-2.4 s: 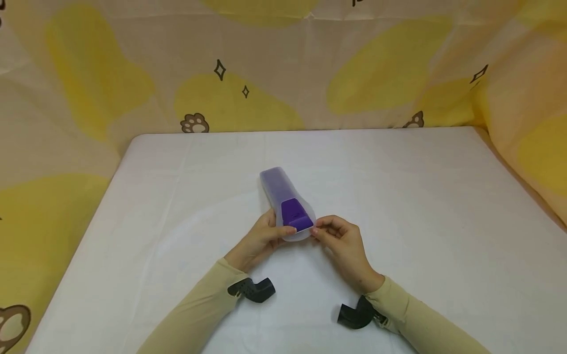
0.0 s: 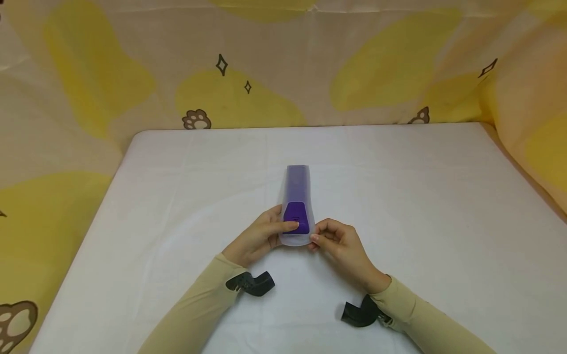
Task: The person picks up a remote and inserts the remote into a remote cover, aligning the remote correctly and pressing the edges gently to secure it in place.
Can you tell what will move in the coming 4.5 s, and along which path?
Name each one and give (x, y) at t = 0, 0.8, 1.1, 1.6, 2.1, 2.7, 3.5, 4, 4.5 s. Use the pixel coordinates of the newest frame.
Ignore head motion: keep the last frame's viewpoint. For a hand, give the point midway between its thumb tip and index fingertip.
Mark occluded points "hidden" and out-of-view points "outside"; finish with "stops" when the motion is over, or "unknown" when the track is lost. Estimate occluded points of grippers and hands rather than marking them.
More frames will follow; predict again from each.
purple-backed remote control: (297, 202) (297, 202) (295, 200) (292, 187) (292, 190) (294, 191) (294, 191) (294, 192) (287, 185)
translucent silicone remote cover: (297, 206) (297, 205) (295, 203) (292, 190) (293, 192) (295, 194) (295, 194) (295, 194) (288, 188)

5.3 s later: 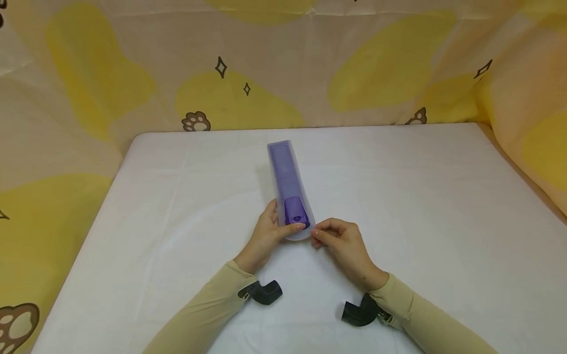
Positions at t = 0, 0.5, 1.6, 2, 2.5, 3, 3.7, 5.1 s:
purple-backed remote control: (289, 187) (292, 190) (294, 191) (291, 191) (290, 190) (288, 189) (290, 186) (305, 191)
translucent silicone remote cover: (290, 191) (292, 194) (294, 194) (291, 194) (291, 194) (289, 193) (291, 189) (305, 195)
left hand: (294, 211) (293, 212) (295, 216) (293, 214) (294, 213) (293, 212) (294, 213) (303, 219)

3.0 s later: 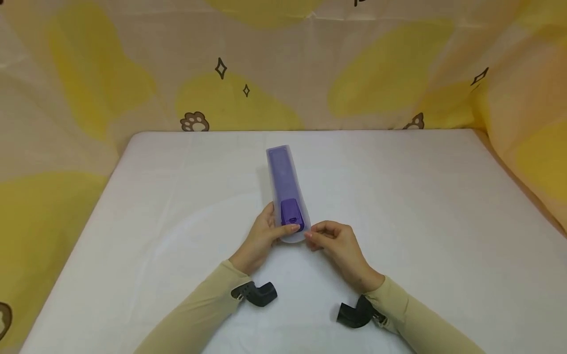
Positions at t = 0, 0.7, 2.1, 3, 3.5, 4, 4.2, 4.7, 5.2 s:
purple-backed remote control: (286, 191) (287, 188) (303, 193) (308, 197) (305, 196) (308, 200) (310, 199) (318, 193) (317, 196)
translucent silicone remote cover: (287, 195) (288, 191) (302, 197) (308, 200) (305, 199) (308, 203) (310, 202) (318, 196) (317, 199)
left hand: (291, 214) (292, 215) (300, 221) (305, 225) (304, 223) (307, 227) (308, 230) (309, 240) (309, 243)
right hand: (305, 235) (305, 238) (307, 230) (310, 227) (309, 225) (310, 222) (315, 219) (320, 214) (319, 216)

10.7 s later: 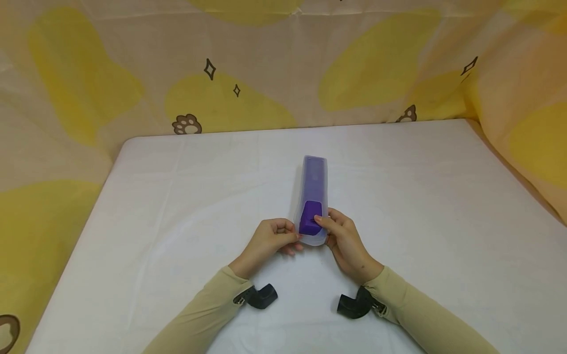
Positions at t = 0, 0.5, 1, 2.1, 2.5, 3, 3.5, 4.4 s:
purple-backed remote control: (313, 197) (313, 197) (311, 198) (309, 201) (308, 200) (308, 199) (311, 196) (299, 197)
translucent silicone remote cover: (313, 201) (313, 201) (311, 202) (309, 204) (308, 203) (308, 202) (310, 199) (299, 198)
left hand: (296, 238) (297, 235) (295, 238) (289, 239) (288, 239) (287, 239) (290, 236) (291, 213)
right hand: (312, 213) (311, 214) (309, 215) (308, 216) (307, 217) (307, 217) (307, 216) (297, 224)

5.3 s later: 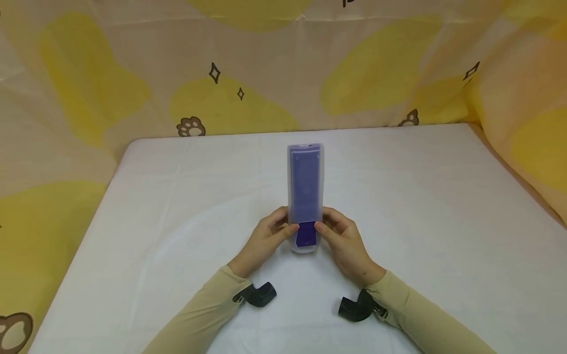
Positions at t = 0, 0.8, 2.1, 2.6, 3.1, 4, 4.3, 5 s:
purple-backed remote control: (306, 198) (304, 199) (306, 206) (299, 209) (302, 211) stops
translucent silicone remote cover: (306, 199) (304, 200) (306, 207) (299, 210) (302, 212) stops

